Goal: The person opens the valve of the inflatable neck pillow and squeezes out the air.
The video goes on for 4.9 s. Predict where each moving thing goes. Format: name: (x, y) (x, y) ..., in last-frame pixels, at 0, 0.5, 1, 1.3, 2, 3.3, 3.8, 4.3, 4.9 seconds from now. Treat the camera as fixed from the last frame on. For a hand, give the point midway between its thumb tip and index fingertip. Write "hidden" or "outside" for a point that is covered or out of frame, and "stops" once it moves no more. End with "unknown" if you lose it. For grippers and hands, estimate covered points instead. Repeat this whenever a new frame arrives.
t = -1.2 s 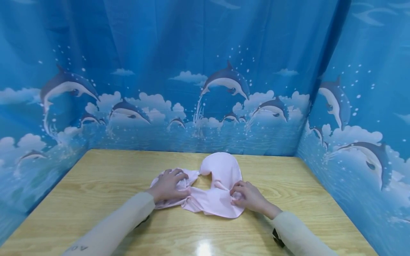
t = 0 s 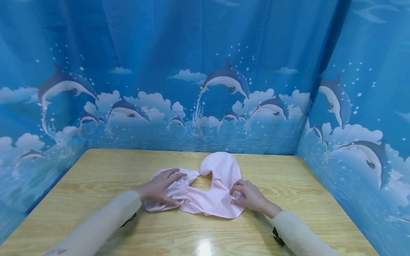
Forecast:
pink inflatable neck pillow: (205, 198) (205, 197) (205, 198) (205, 197) (207, 198) (211, 197) stops
left hand: (183, 189) (176, 194) (178, 191) (179, 191) (185, 194) (201, 186) (206, 186) (209, 189) (206, 191)

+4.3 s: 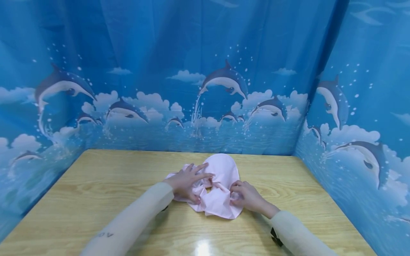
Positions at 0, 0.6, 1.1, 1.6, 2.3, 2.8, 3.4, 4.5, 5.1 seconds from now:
left hand: (208, 190) (205, 192) (205, 190) (203, 196) (202, 195) (202, 193) (201, 198) stops

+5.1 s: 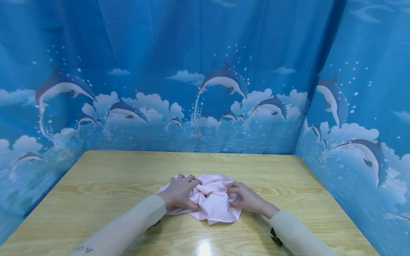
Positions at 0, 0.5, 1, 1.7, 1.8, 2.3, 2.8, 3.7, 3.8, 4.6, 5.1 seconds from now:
left hand: (202, 196) (202, 196) (205, 196) (202, 193) (203, 192) (209, 196) (208, 196) (210, 199) (210, 199) (205, 198) (206, 199)

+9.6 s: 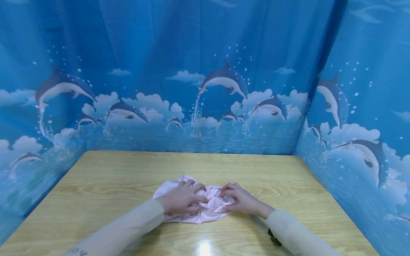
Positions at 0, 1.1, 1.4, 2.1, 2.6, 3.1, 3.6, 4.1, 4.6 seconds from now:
pink inflatable neck pillow: (205, 196) (204, 197) (204, 197) (201, 200) stops
left hand: (206, 206) (210, 208) (210, 208) (206, 197) (191, 192) (198, 196) (197, 200) (197, 200) (191, 203)

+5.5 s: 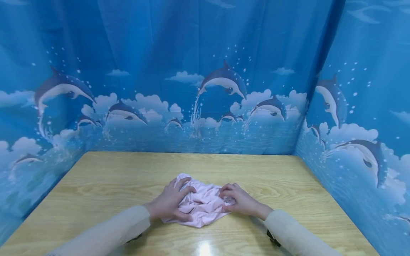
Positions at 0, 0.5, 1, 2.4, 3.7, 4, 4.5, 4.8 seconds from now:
left hand: (194, 205) (202, 208) (200, 208) (206, 207) (211, 207) (207, 212) stops

